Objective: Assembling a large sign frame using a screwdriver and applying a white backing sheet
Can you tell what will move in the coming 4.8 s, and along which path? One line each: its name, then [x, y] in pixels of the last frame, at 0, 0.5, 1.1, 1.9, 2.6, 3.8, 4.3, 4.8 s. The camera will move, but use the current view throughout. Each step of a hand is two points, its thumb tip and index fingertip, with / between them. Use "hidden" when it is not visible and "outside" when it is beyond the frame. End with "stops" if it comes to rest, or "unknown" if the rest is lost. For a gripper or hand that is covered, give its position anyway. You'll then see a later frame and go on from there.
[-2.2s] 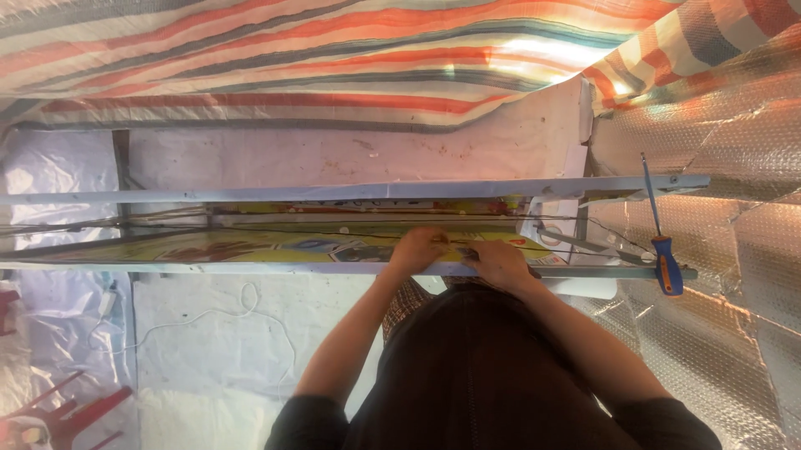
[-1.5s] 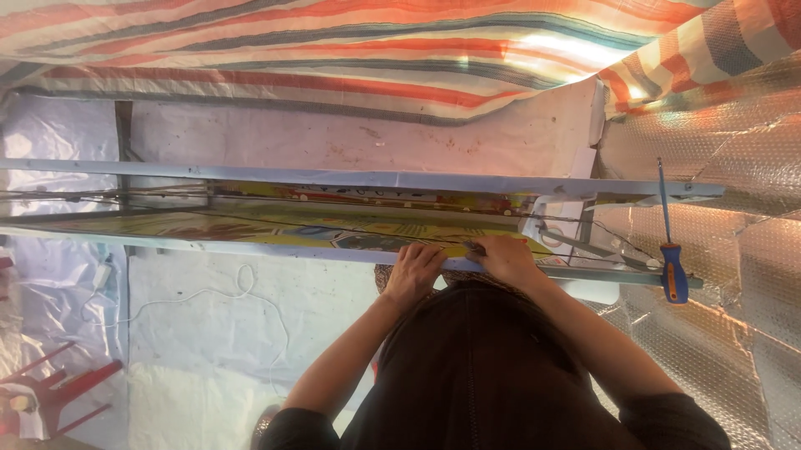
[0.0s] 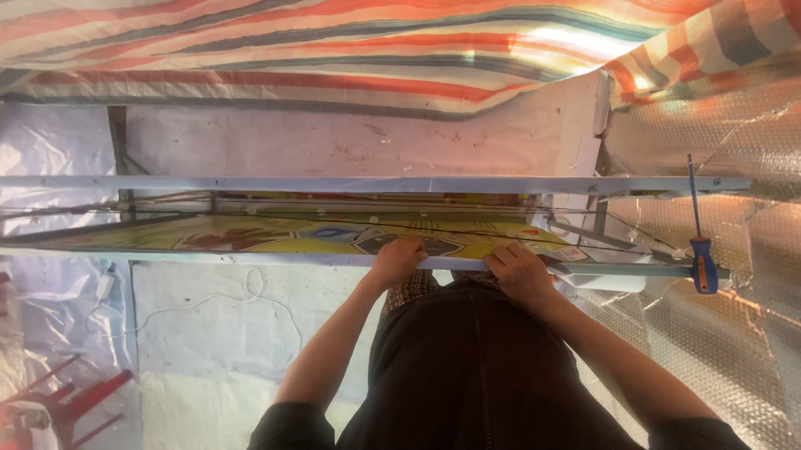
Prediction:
large printed sheet with white backing: [350, 243] [347, 240] [371, 231] [406, 244] [420, 248] [419, 252] [428, 254] [443, 249]
dark flat knife: hidden hidden [530, 272] [570, 288] [668, 304] [671, 287] [679, 291] hidden
left hand: [425, 252]/[421, 254] [456, 264]/[453, 257] [463, 263]/[467, 256] [470, 267]/[471, 261] [462, 266]/[464, 259] [566, 280]/[573, 271] [580, 268]/[582, 262] [570, 266]/[576, 259]
right hand: [493, 265]/[491, 261] [493, 265]/[490, 260] [481, 262]/[476, 252] [577, 302]/[573, 294] [615, 277]/[619, 284] [611, 267]/[621, 268] [615, 270]/[625, 263] [696, 264]/[718, 243]

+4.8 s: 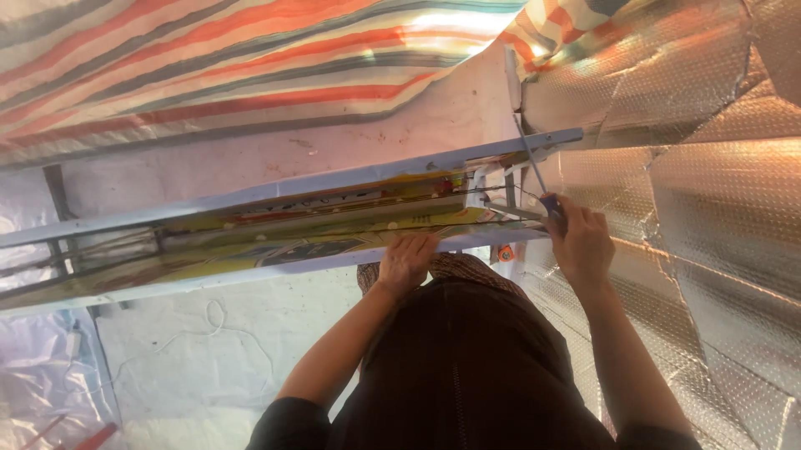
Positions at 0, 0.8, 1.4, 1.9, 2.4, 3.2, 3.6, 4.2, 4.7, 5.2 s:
blue and orange screwdriver: [549, 202] [449, 235] [447, 218] [435, 220] [436, 221] [438, 218] [437, 218] [439, 213] [441, 213] [454, 210]
large printed sheet with white backing: [294, 252] [289, 257] [286, 254] [295, 250] [300, 249] [299, 250] [294, 249] [254, 264] [254, 274] [250, 261]
dark flat knife: hidden hidden hidden hidden hidden hidden [534, 234] [506, 256] [483, 274] [492, 269]
left hand: [431, 247]/[436, 239] [433, 247]/[437, 238] [439, 251]/[438, 233] [450, 252]/[430, 241] [450, 251]/[430, 242] [450, 248]/[429, 244] [449, 250]/[430, 239] [448, 247]/[433, 239] [448, 244]/[436, 239] [409, 230]/[409, 216]
right hand: [548, 224]/[561, 198] [443, 255]/[451, 241] [447, 233]/[460, 222] [477, 237]/[479, 229] [518, 226]/[528, 222] [473, 244]/[474, 235] [472, 233]/[469, 227] [478, 243]/[471, 223] [440, 235]/[453, 208] [446, 220]/[458, 216]

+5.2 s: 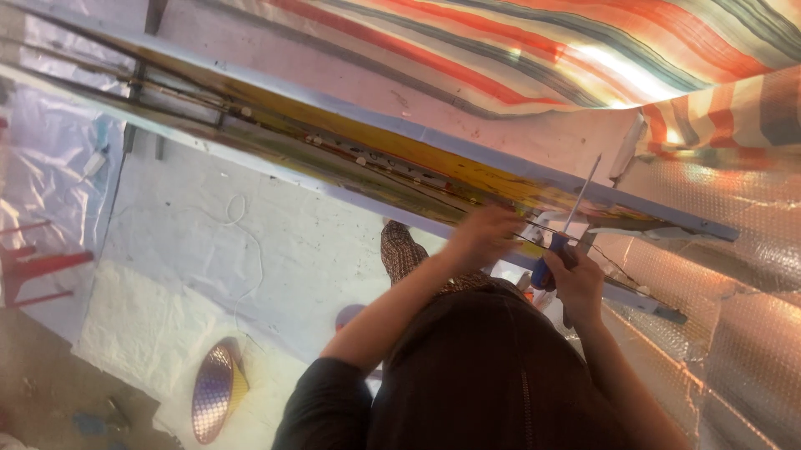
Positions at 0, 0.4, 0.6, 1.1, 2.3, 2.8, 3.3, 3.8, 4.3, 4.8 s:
large printed sheet with white backing: [344, 188] [331, 171] [328, 166] [339, 171] [315, 159] [298, 155] [294, 159] [297, 151] [288, 148] [285, 148]
dark flat knife: [567, 316] hidden hidden hidden [438, 231] [433, 232] [425, 228] [433, 225] [441, 222] [427, 215]
left hand: [518, 242]/[524, 229] [391, 204]/[387, 200] [389, 208]/[391, 203] [367, 214]/[363, 201] [379, 199]/[371, 190] [375, 201]/[370, 191] [378, 207]/[378, 204] [356, 204]/[362, 198] [360, 194]/[367, 191] [364, 199]/[369, 194]
right hand: [548, 250]/[556, 252] [545, 253]/[559, 252] [543, 249]/[558, 253] [534, 255]/[557, 250] [384, 204]/[393, 200] [386, 204]/[397, 209] [373, 190]/[387, 191] [373, 191]/[387, 199] [392, 197]/[394, 194] [372, 206]/[374, 192]

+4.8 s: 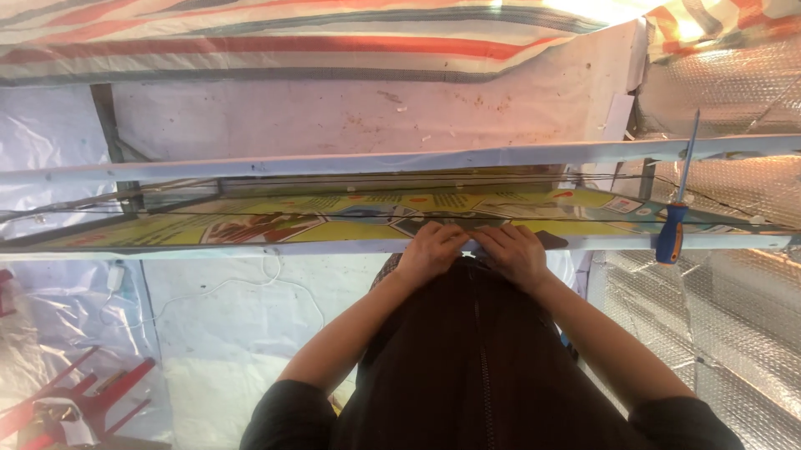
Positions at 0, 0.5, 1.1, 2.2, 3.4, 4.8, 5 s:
large printed sheet with white backing: [363, 225] [366, 225] [370, 224] [431, 226] [436, 243] [364, 216] [364, 217]
dark flat knife: [548, 240] [538, 238] [533, 237] [542, 230] [535, 259] stops
left hand: [466, 244]/[467, 237] [430, 259]/[432, 248] [446, 251]/[444, 236] [464, 244]/[459, 232] [462, 249]/[454, 230] [442, 243]/[442, 223] [356, 216]/[353, 197]
right hand: [478, 249]/[475, 234] [477, 253]/[472, 232] [471, 250]/[465, 236] [552, 253]/[556, 240] [553, 317]/[559, 305] [468, 224]/[483, 234] [466, 224]/[483, 231]

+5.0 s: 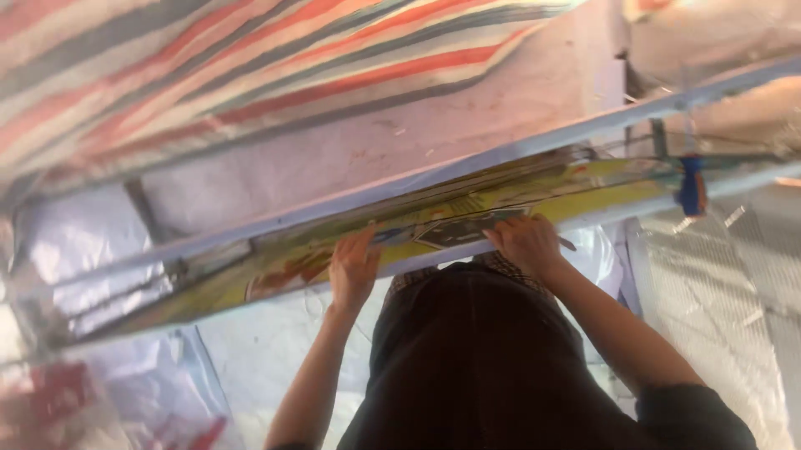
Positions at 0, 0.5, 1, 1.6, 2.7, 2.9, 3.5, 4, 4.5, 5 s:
large printed sheet with white backing: [388, 246] [380, 247] [381, 250] [365, 258] [363, 262] [361, 261] [367, 259] [363, 261] [368, 264] [378, 262]
left hand: [380, 247]/[374, 230] [415, 260]/[407, 259] [409, 259]/[404, 262] [447, 253]/[440, 250] [450, 250]/[446, 247] [453, 250]/[446, 243] [453, 253]/[449, 249] [452, 252]/[447, 238] [452, 258]/[445, 252] [463, 262]/[449, 250]
right hand: [484, 230]/[502, 233] [491, 236]/[507, 232] [492, 237]/[509, 234] [495, 236]/[512, 233] [466, 245]/[473, 242] [461, 244]/[472, 245] [464, 271]/[454, 255] [461, 261]/[453, 247] [463, 261]/[450, 250] [550, 211]/[547, 191]

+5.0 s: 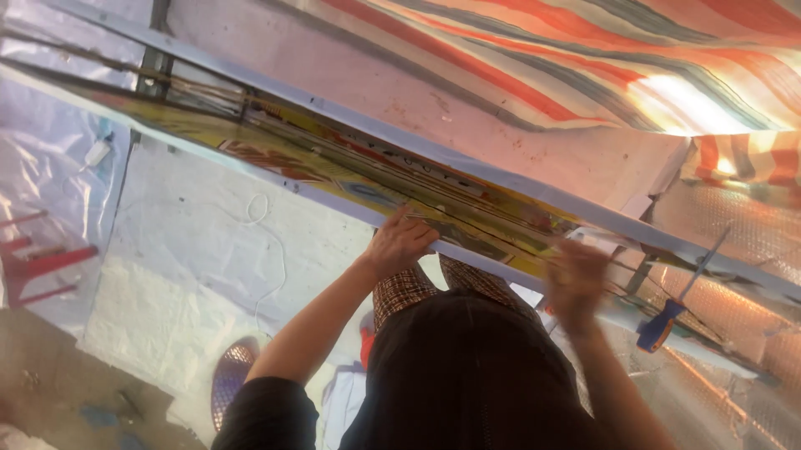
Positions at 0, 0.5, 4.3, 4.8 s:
blue and orange screwdriver: [672, 310] [672, 335] hidden hidden
large printed sheet with white backing: [369, 200] [355, 194] [418, 252] [396, 244]
left hand: [441, 253]/[435, 235] [429, 248]/[430, 235] [438, 233]/[431, 215] [443, 238]/[444, 218]
right hand: [543, 262]/[555, 243] [652, 316]/[695, 325] [492, 317]/[502, 314] [463, 286]/[473, 281]

